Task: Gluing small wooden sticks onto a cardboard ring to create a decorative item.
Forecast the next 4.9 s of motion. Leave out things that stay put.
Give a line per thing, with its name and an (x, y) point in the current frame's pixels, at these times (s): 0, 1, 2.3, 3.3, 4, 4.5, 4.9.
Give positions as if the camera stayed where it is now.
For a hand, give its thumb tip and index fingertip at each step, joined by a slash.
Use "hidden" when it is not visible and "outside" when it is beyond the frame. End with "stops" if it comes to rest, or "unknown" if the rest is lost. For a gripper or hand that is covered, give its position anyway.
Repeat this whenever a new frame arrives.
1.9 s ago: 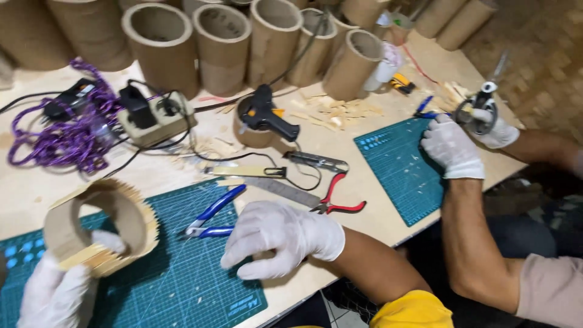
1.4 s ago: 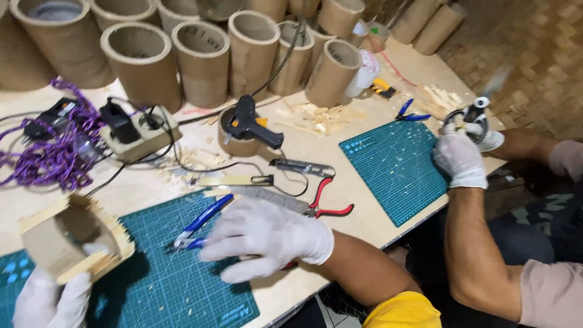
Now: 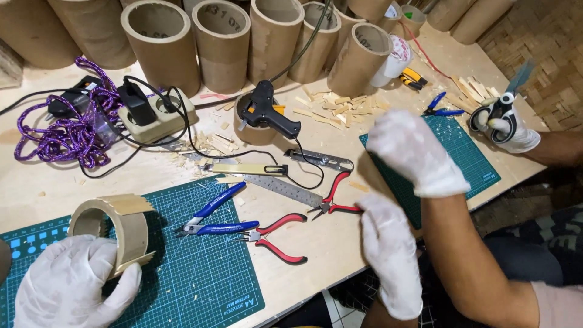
cardboard ring covered with wooden sticks: (111, 232) (100, 232) (84, 241) (96, 238) stops
black hot glue gun: (269, 110) (269, 110) (235, 226) (231, 230) (234, 229) (227, 233) (222, 235)
left hand: (135, 267)/(120, 254) (97, 265)/(131, 231) (97, 274)/(119, 254) (115, 271)/(123, 258) (114, 272)/(126, 251) (111, 272)/(126, 256) (110, 272)/(123, 258)
right hand: (348, 187)/(346, 190) (282, 217)/(281, 209) (255, 211)/(249, 211) (254, 219)/(238, 227) (256, 217)/(239, 225) (251, 217)/(239, 222) (247, 219)/(235, 222)

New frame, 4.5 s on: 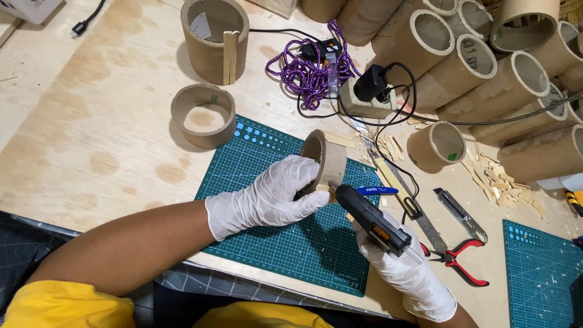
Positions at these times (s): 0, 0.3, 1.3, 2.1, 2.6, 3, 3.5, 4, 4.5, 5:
cardboard ring covered with wooden sticks: (325, 162) (325, 162) (321, 158) (323, 155) (328, 162) (330, 166) (330, 165) (330, 168) (333, 175) (336, 175)
black hot glue gun: (371, 219) (372, 218) (371, 219) (460, 147) (463, 152) stops
small wooden stick piece: (350, 217) (350, 217) (350, 217) (350, 217) hidden hidden hidden (358, 233) (359, 194) (342, 192)
left hand: (328, 193)/(327, 187) (328, 193)/(325, 187) (328, 191)/(313, 183) (326, 176)/(338, 155) (329, 187)/(335, 173) (332, 189)/(338, 177) (332, 189)/(338, 177) (332, 193)/(337, 181) (336, 201)/(344, 190) (343, 201)/(343, 195)
right hand: (383, 219)/(369, 215) (381, 219)/(370, 213) (367, 239)/(363, 229) (460, 165)/(485, 147) (351, 223)/(356, 218) (354, 224)/(348, 213) (358, 229)/(346, 213) (369, 229)/(359, 212) (368, 198)/(368, 183) (356, 199)/(355, 186)

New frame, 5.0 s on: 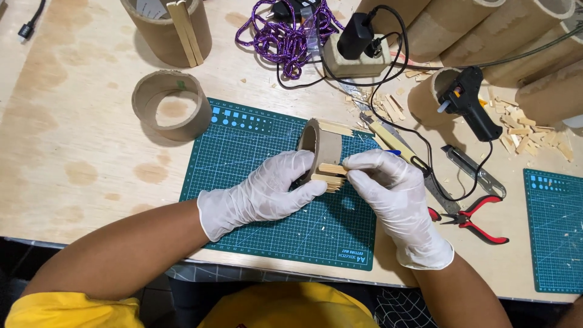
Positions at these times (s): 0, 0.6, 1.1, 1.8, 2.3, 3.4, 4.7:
cardboard ring covered with wooden sticks: (322, 152) (321, 152) (322, 152) (322, 152) (319, 153) (317, 151) (306, 150)
small wooden stick piece: (332, 169) (328, 169) (326, 171) (327, 171) (324, 175) (324, 167) (300, 169)
left hand: (332, 181)/(332, 173) (331, 182)/(333, 170) (331, 183)/(332, 172) (335, 180)/(333, 173) (334, 184)/(333, 175) (319, 166)/(335, 164) (294, 159)/(308, 157)
right hand: (349, 175)/(347, 160) (343, 174)/(341, 161) (338, 174)/(339, 164) (338, 173)/(343, 168) (333, 179)/(350, 177) (340, 172)/(340, 160) (425, 253)/(429, 249)

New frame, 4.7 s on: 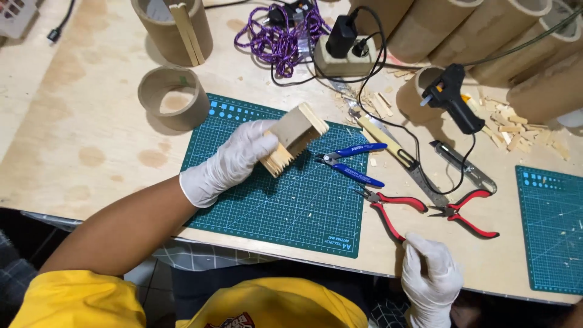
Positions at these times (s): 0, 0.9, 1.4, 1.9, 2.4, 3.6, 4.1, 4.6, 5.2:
cardboard ring covered with wooden sticks: (293, 138) (296, 172) (291, 179) stops
small wooden stick piece: hidden hidden hidden hidden hidden (485, 129) (423, 61) (411, 41) (426, 88)
pale yellow utility knife: (385, 141) (385, 141) (385, 141) (385, 141) (385, 141) (385, 141) (376, 130) (390, 114) (534, 119)
left hand: (277, 141)/(293, 143) (291, 229)/(277, 185) (258, 178)/(279, 151) (257, 160)/(278, 144) (257, 156)/(281, 147) (480, 144)/(512, 120) (430, 59)/(426, 42) (424, 50)/outside (428, 92)/(428, 56)
right hand: (411, 242)/(414, 237) (431, 251)/(431, 245) (551, 171)/(546, 163) (515, 127)/(508, 116) (508, 133)/(508, 122) (477, 143)/(492, 124) (399, 153)/(384, 124) (402, 138)/(389, 128) (465, 138)/(473, 103)

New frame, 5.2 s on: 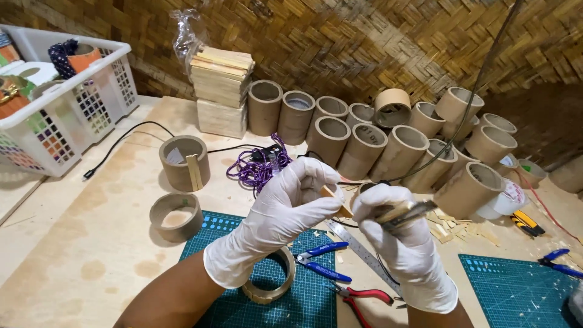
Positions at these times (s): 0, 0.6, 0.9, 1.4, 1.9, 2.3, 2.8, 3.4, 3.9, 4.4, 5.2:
small wooden stick piece: (336, 201) (349, 222) (345, 226) (336, 208) (337, 215) (337, 218) (339, 217) (340, 220) (336, 213) (338, 217) (338, 229)
pale yellow utility knife: (403, 214) (376, 206) (373, 222) (367, 222) (353, 226) (357, 229) (356, 229) (363, 233) (379, 233) (369, 212) (352, 235)
left hand: (338, 203)/(333, 185) (352, 228)/(342, 238) (347, 225)/(354, 232) (332, 202)/(337, 221) (334, 210)/(333, 231) (336, 212)/(324, 234) (339, 215)/(330, 234) (337, 213)/(329, 237) (331, 205)/(335, 231) (334, 208)/(335, 235) (338, 220)/(315, 237)
right hand: (364, 227)/(363, 207) (355, 229)/(349, 208) (352, 226)/(336, 213) (362, 235)/(346, 211) (346, 228)/(331, 230) (358, 237)/(338, 210) (360, 241)/(337, 206) (356, 224)/(337, 204) (384, 256)/(384, 244) (374, 210)/(353, 209) (356, 239)/(323, 230)

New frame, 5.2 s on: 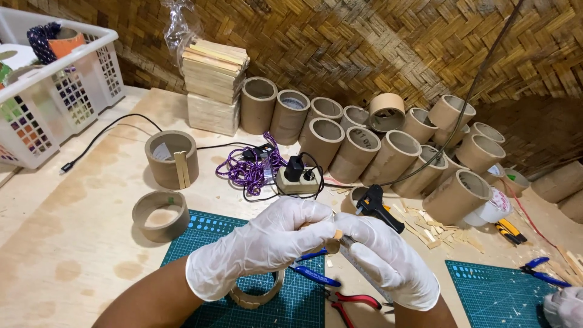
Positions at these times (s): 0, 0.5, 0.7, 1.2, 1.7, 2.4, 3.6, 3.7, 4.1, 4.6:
left hand: (336, 226)/(311, 243) (335, 224)/(324, 248) (335, 224)/(321, 245) (336, 223)/(332, 248) (333, 222)/(318, 247) (336, 221)/(333, 244) (336, 220)/(341, 240) (337, 220)/(353, 236) (337, 221)/(352, 235) (336, 230)/(325, 257)
right hand: (355, 248)/(320, 236) (355, 248)/(325, 239) (356, 247)/(327, 236) (357, 248)/(326, 236) (352, 245)/(325, 231) (339, 235)/(328, 224) (340, 233)/(327, 219) (341, 234)/(330, 220) (341, 234)/(328, 222) (350, 244)/(330, 246)

